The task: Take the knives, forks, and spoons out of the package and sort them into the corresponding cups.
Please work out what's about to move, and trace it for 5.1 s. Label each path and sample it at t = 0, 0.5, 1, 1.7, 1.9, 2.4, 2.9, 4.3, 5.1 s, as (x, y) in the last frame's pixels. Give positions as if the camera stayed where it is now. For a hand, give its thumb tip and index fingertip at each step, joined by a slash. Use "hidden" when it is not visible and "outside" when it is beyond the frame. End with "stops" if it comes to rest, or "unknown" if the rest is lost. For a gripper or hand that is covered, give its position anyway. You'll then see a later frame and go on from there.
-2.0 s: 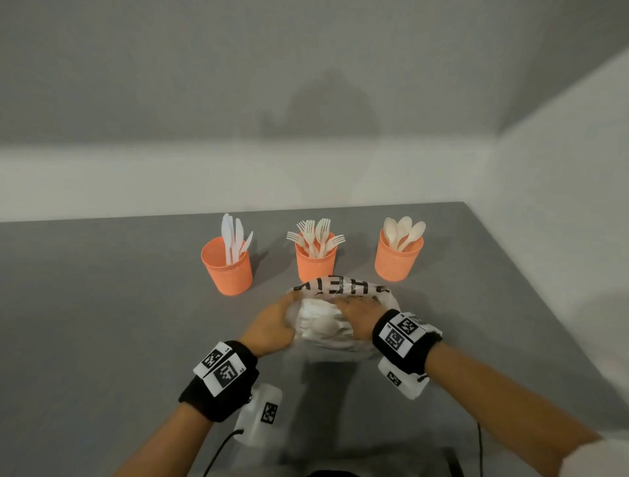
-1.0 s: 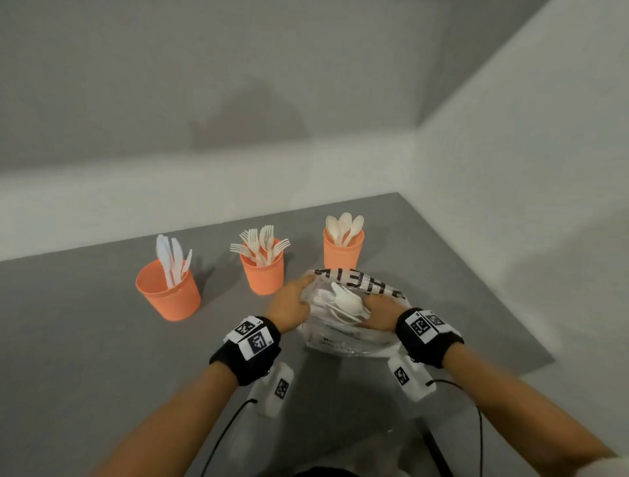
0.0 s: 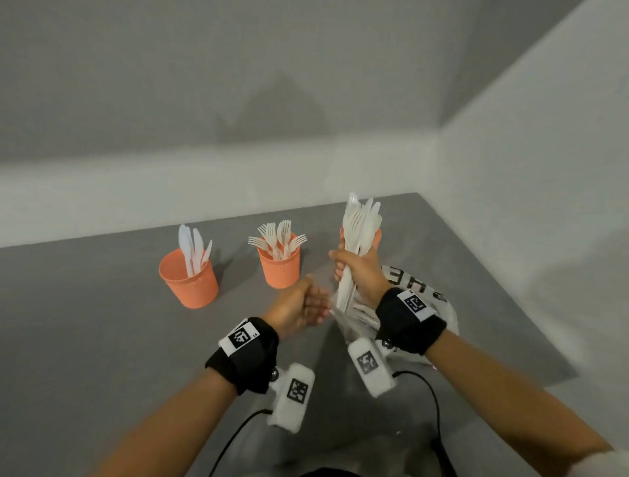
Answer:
bunch of mixed white plastic cutlery: (355, 246) (281, 263) (244, 280) (270, 282) (275, 282) (286, 280) (279, 279) stops
small bunch of white plastic knives: hidden hidden hidden hidden hidden (257, 269) (239, 256) (235, 257) (214, 256)
left hand: (311, 275)/(330, 295) (265, 269)/(285, 293) (257, 260)/(262, 271) (250, 256)/(249, 248) (252, 254)/(251, 252) (239, 247)/(243, 251) (261, 245)/(258, 249) (255, 239)/(257, 255) (213, 233)/(224, 240)
right hand: (330, 257)/(338, 253) (264, 277)/(270, 271) (226, 298)/(220, 296) (251, 280)/(244, 285) (258, 278)/(249, 290) (269, 272)/(266, 286) (260, 286)/(261, 286) (257, 286)/(260, 291) (261, 282)/(252, 281)

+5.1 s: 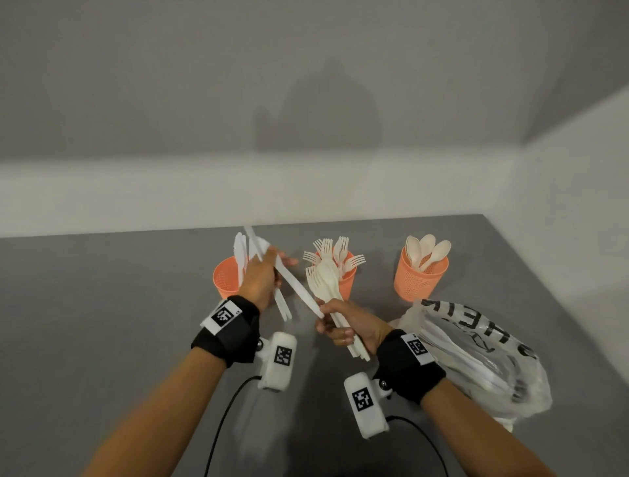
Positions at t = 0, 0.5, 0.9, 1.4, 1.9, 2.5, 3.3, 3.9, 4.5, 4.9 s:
bunch of mixed white plastic cutlery: (335, 306) (334, 303) (331, 304) (335, 295) (354, 299) (351, 297) (343, 293) (347, 293) (344, 294) (371, 316)
small bunch of white plastic knives: (271, 272) (212, 224) (237, 260) stops
small bunch of white plastic forks: hidden hidden hidden hidden (287, 276) (309, 284) (309, 279) (313, 285) (309, 286) (341, 277)
left hand: (272, 247)/(283, 256) (223, 203)/(227, 231) (242, 235)/(230, 235) (330, 280)/(328, 303) (288, 261)/(299, 267) (324, 270)/(328, 273) (334, 278)/(331, 284) (334, 278)/(333, 274) (331, 260)/(328, 283) (365, 276)/(364, 277)
right hand: (319, 307)/(309, 304) (319, 287)/(310, 300) (322, 283)/(308, 297) (324, 283)/(314, 295) (342, 290)/(329, 290) (336, 282)/(323, 293) (333, 285)/(325, 288) (343, 280)/(332, 278) (346, 278)/(337, 291) (361, 285)/(347, 289)

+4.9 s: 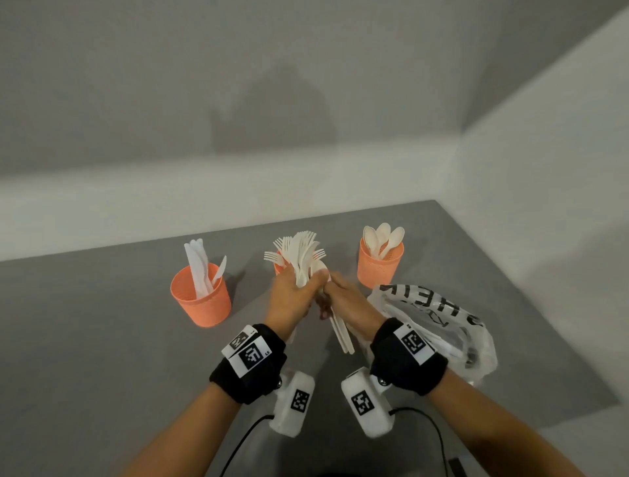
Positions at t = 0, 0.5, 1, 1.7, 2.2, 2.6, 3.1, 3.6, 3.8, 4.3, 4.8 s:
clear plastic SHEIN bag of cutlery: (435, 329) (435, 329) (435, 329) (435, 329) (420, 337) (419, 341) (422, 339) (421, 343) (406, 342) (431, 332) (431, 332)
bunch of mixed white plastic cutlery: (331, 307) (404, 201) (392, 231) hidden hidden hidden hidden hidden hidden hidden hidden
small bunch of white plastic forks: (300, 272) (269, 212) (284, 240) hidden hidden hidden hidden hidden hidden hidden hidden
bunch of mixed white plastic cutlery: hidden hidden hidden hidden hidden hidden (394, 322) (419, 302) (418, 275) (316, 275) (262, 304)
left hand: (322, 268)/(321, 270) (275, 204)/(284, 211) (291, 232)/(292, 233) (309, 234)/(291, 222) (388, 307)/(392, 301) (373, 329)/(377, 304) (375, 321)/(378, 302) (380, 312)/(381, 302) (370, 296)/(373, 300) (289, 291)/(328, 307) (277, 285)/(287, 281)
right hand: (319, 278)/(306, 283) (408, 190)/(402, 179) (396, 228)/(389, 219) (366, 235)/(375, 217) (409, 336)/(411, 327) (415, 355)/(410, 320) (409, 346)/(410, 328) (411, 322)/(409, 304) (395, 284)/(399, 283) (292, 277)/(295, 279) (247, 330)/(257, 334)

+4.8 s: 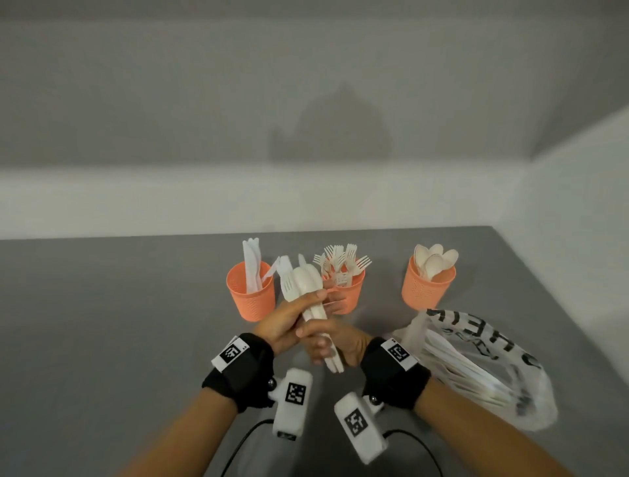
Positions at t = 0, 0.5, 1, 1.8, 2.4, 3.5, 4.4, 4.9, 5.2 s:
bunch of mixed white plastic cutlery: (312, 307) (318, 291) (333, 295) (351, 296) (353, 299) (351, 300) (342, 294) (342, 297) (341, 300)
small bunch of white plastic knives: hidden hidden hidden (314, 284) (319, 283) (241, 243) (252, 268) (237, 268) (237, 268)
left hand: (329, 290)/(337, 288) (338, 281)/(326, 279) (319, 262)/(310, 260) (303, 261)/(310, 269) (313, 264)/(318, 265) (250, 219)/(255, 243) (247, 246)/(245, 243) (277, 225)/(281, 219) (318, 251)/(318, 258)
right hand: (295, 330)/(305, 335) (306, 314)/(304, 320) (314, 297)/(313, 296) (336, 295)/(330, 302) (340, 289)/(331, 302) (331, 295)/(336, 302) (325, 291)/(329, 305) (329, 283)/(329, 306) (324, 299)/(314, 301)

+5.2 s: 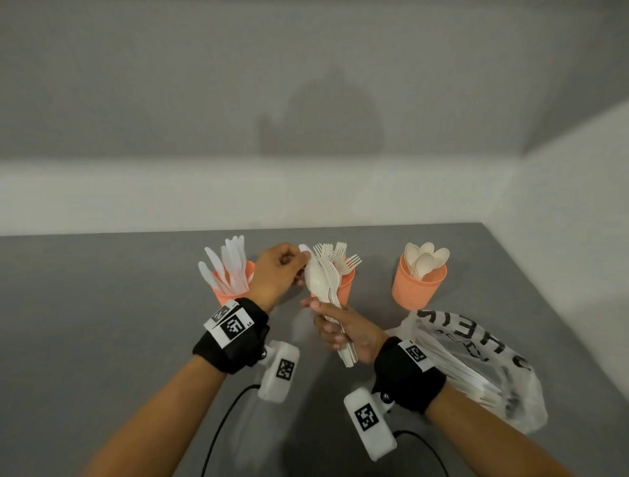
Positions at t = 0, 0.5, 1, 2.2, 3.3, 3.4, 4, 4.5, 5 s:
bunch of mixed white plastic cutlery: (329, 303) (338, 306) (340, 304) (366, 308) (369, 309) (373, 302) (484, 216) (466, 239) (431, 262)
white plastic knife: (307, 256) (219, 217) (225, 263) hidden hidden hidden hidden hidden hidden
small bunch of white plastic forks: hidden hidden hidden (311, 290) (322, 294) (329, 278) (309, 201) (316, 230) (324, 262)
left hand: (305, 251)/(305, 259) (192, 186)/(189, 171) (228, 262)/(226, 257) (312, 260)/(318, 270) (351, 271)/(353, 285) (360, 262)/(361, 271) (309, 183)/(317, 170) (319, 214)/(320, 210) (320, 248)/(320, 247)
right hand: (311, 302)/(301, 304) (319, 295)/(310, 304) (328, 295)/(320, 307) (365, 290)/(346, 299) (362, 293)/(341, 311) (365, 285)/(349, 310) (489, 203)/(482, 186) (469, 233)/(466, 222) (443, 259)/(428, 242)

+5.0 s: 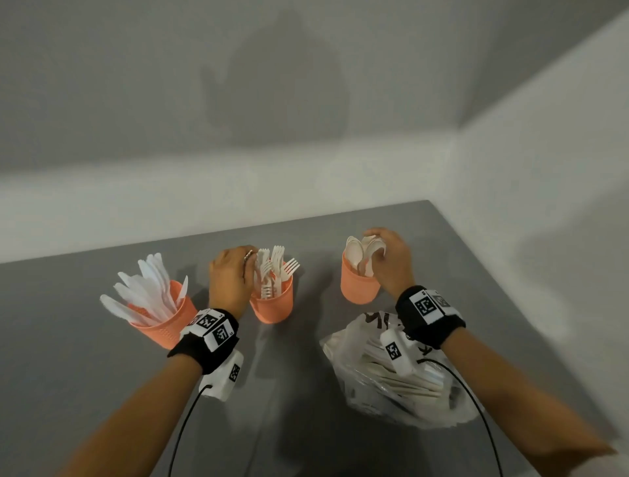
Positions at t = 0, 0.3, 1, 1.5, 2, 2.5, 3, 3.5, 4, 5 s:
clear plastic SHEIN bag of cutlery: (398, 374) (398, 374) (398, 398) (401, 392) (406, 414) (408, 418) (402, 419) (387, 433) stops
bunch of mixed white plastic cutlery: hidden hidden hidden hidden (377, 351) (381, 348) (392, 343) (401, 289) (287, 288) (267, 276)
left hand: (250, 257)/(253, 254) (265, 263)/(260, 252) (354, 317)/(360, 316) (354, 354)/(356, 325) (353, 350)/(359, 326) (354, 345)/(361, 326) (351, 342)/(355, 326) (328, 312)/(338, 317) (292, 323)/(293, 323) (268, 300)/(278, 301)
right hand: (383, 252)/(368, 234) (364, 255)/(370, 230) (374, 343)/(377, 351) (391, 369)/(381, 343) (391, 369)/(385, 359) (393, 360)/(390, 355) (389, 359)/(385, 335) (391, 249)/(388, 286) (281, 262)/(269, 275) (250, 287)/(257, 278)

